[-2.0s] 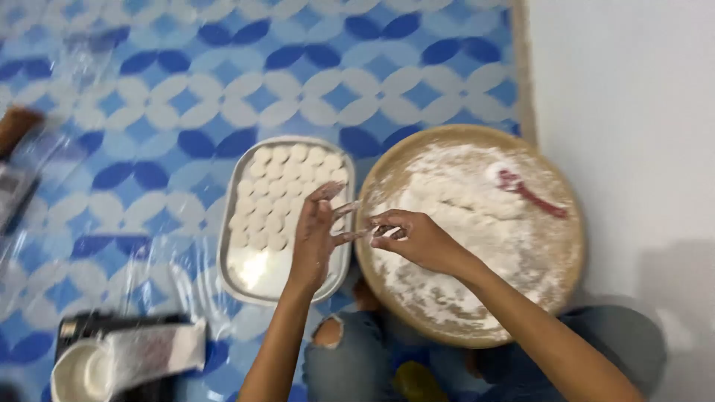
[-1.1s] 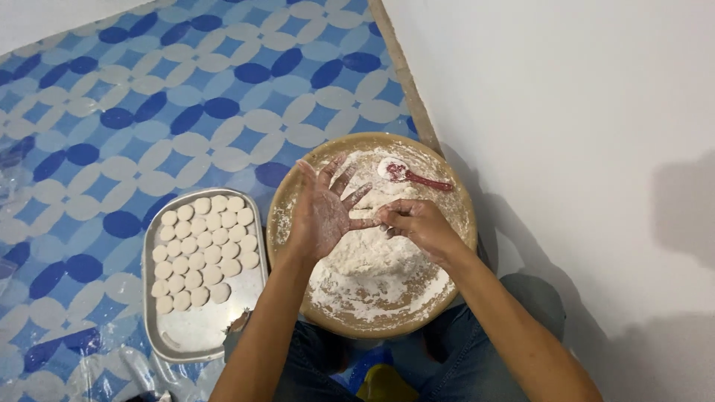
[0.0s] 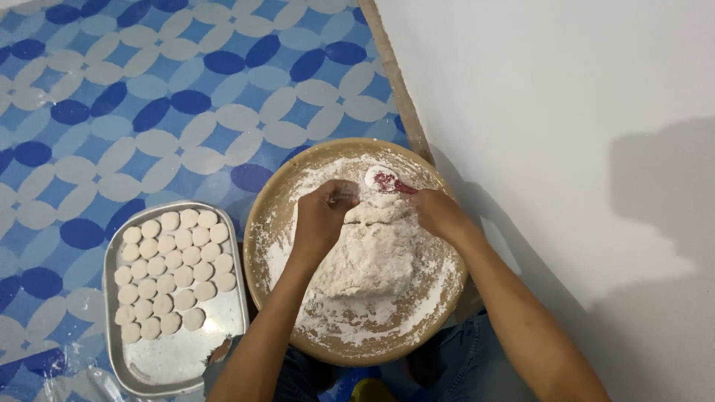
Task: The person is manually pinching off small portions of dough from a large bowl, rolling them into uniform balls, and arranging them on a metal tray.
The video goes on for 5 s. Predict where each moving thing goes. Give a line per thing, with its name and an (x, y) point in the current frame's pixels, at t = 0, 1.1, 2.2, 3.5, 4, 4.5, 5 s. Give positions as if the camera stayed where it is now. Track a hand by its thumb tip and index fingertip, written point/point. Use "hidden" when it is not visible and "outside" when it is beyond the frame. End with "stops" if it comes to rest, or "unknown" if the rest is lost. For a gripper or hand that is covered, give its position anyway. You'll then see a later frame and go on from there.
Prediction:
small white dough piece: hidden hidden (368, 185) (364, 183) (378, 183) (347, 176) (370, 182)
left hand: (360, 203)/(354, 187) (384, 240)/(372, 183) (389, 212)/(361, 168) (341, 148)/(370, 149) (352, 160)/(370, 149) (284, 139)/(302, 136) (394, 198)/(384, 169)
right hand: (420, 212)/(416, 210) (378, 217)/(383, 199) (373, 164)/(381, 177) (378, 142)/(361, 149) (405, 147)/(395, 141) (337, 185)/(359, 141) (378, 153)/(378, 158)

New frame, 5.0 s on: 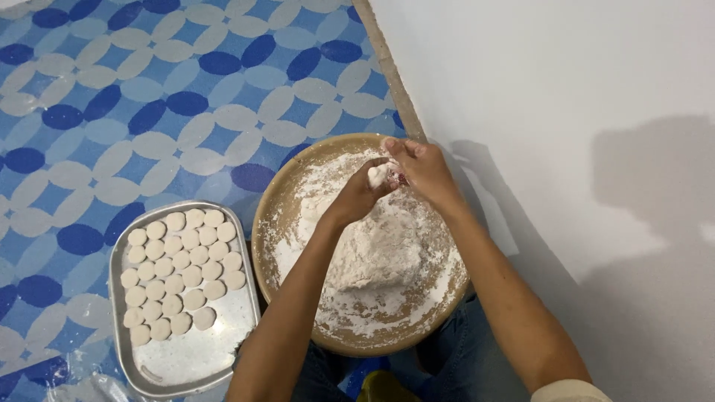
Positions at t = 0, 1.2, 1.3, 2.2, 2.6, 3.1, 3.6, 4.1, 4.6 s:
small white dough piece: (378, 175) (399, 173) (398, 173) (402, 176) (400, 180) (399, 182) (413, 173) (394, 156) (341, 191)
left hand: (402, 190)/(391, 162) (398, 186)/(398, 176) (399, 186)/(395, 175) (406, 194)/(402, 176) (406, 194)/(406, 181) (405, 194)/(402, 166) (402, 188)/(399, 183) (384, 159)/(379, 154) (311, 149)/(344, 140)
right hand: (387, 145)/(386, 150) (397, 186)/(393, 166) (395, 184)/(400, 165) (405, 181)/(401, 160) (395, 199)/(390, 173) (400, 192)/(398, 176) (409, 183)/(410, 168) (402, 163)/(405, 137) (362, 196)/(370, 123)

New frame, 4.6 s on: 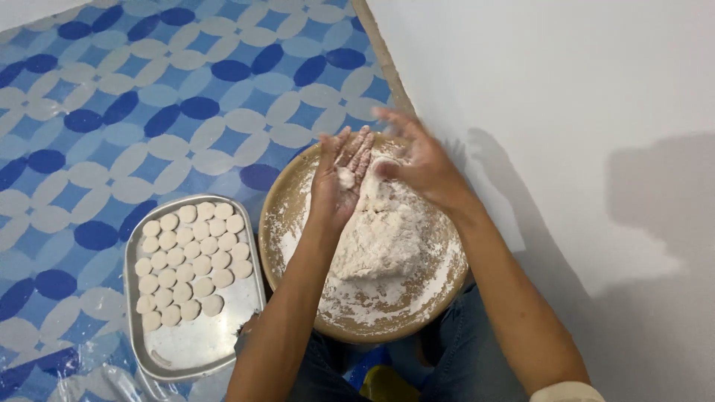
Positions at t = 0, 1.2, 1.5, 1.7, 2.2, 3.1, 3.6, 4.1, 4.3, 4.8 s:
small white dough piece: (346, 178) hidden hidden (342, 239) hidden hidden hidden hidden hidden (359, 199)
left hand: (319, 136)/(350, 131) (366, 189)/(327, 160) (353, 203)/(370, 163) (295, 193)/(348, 145) (305, 183)/(354, 176) (296, 185)/(340, 190) (309, 205)/(343, 181) (309, 200)/(365, 183) (303, 191)/(360, 176) (352, 196)/(361, 192)
right hand: (365, 175)/(374, 112) (297, 329)/(287, 229) (304, 253)/(313, 156) (319, 253)/(311, 173) (348, 234)/(341, 153) (413, 185)/(376, 152) (322, 267)/(314, 195) (320, 287)/(306, 202) (350, 192)/(357, 146) (362, 235)/(354, 186)

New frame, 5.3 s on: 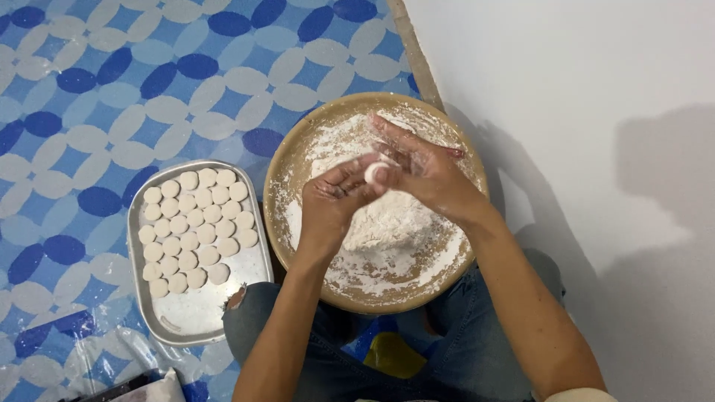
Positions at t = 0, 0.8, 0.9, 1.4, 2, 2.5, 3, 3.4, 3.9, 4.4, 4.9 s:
small white dough piece: (377, 173) (375, 176) (369, 171) (391, 230) hidden hidden hidden hidden hidden hidden hidden
left hand: (384, 187)/(372, 154) (386, 188)/(353, 136) (382, 185)/(367, 149) (341, 169)/(388, 158) (314, 163)/(378, 161) (269, 209)/(307, 215) (287, 232)/(315, 227) (385, 292)/(344, 272) (409, 302)/(378, 269) (429, 315)/(395, 275) (418, 303)/(393, 265)
right hand: (364, 181)/(373, 125) (358, 184)/(361, 140) (370, 166)/(362, 139) (359, 168)/(351, 101) (306, 249)/(273, 180) (442, 142)/(411, 118) (427, 151)/(402, 142) (439, 143)/(415, 135) (452, 155)/(432, 152) (417, 188)/(413, 179) (431, 185)/(424, 180)

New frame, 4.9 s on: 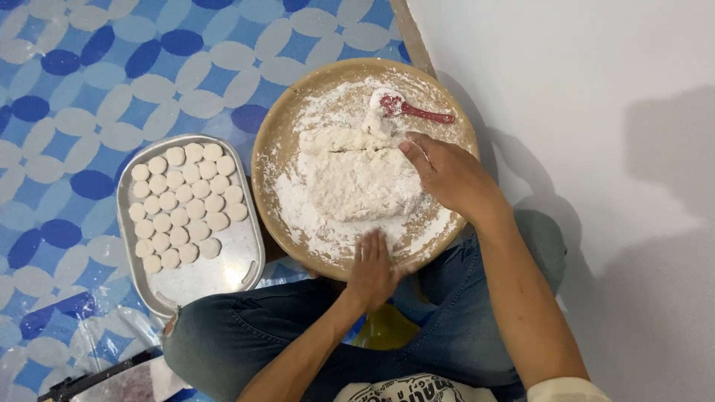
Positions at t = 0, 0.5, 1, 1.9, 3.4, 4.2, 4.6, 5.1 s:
left hand: (409, 270)/(384, 235) (444, 285)/(414, 243) (351, 261)/(349, 233) (369, 251)/(352, 234) (378, 260)/(361, 238) (382, 266)/(379, 236) (389, 267)/(390, 234) (416, 279)/(410, 250)
right hand: (410, 140)/(407, 140) (435, 129)/(429, 136) (385, 270)/(384, 256) (413, 220)/(443, 198) (433, 214)/(434, 185) (418, 239)/(407, 220) (404, 252)/(394, 233) (415, 251)/(411, 228)

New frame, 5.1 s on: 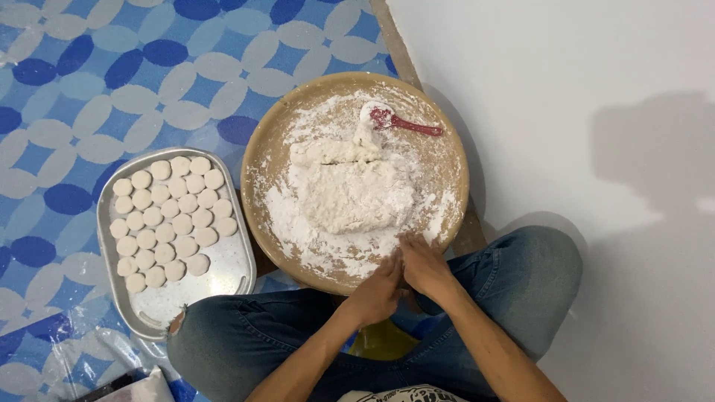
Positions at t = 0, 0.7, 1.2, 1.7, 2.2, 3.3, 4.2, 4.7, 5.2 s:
small white dough piece: hidden hidden hidden (384, 252) hidden (386, 250) (362, 232) (357, 209) (353, 150)
left hand: (410, 290)/(402, 260) (363, 282)/(361, 251) (392, 287)/(396, 264) (394, 281)/(372, 249) (382, 279)/(377, 246) (378, 274)/(382, 265) (357, 215)/(367, 220) (370, 214)/(354, 179) (361, 163)/(336, 120)
right hand: (406, 260)/(402, 237) (384, 276)/(378, 255) (402, 251)/(396, 240) (397, 270)/(393, 245) (392, 269)/(383, 263) (391, 255)/(377, 246) (378, 234)/(373, 228) (358, 234)/(346, 202) (355, 178)/(358, 126)

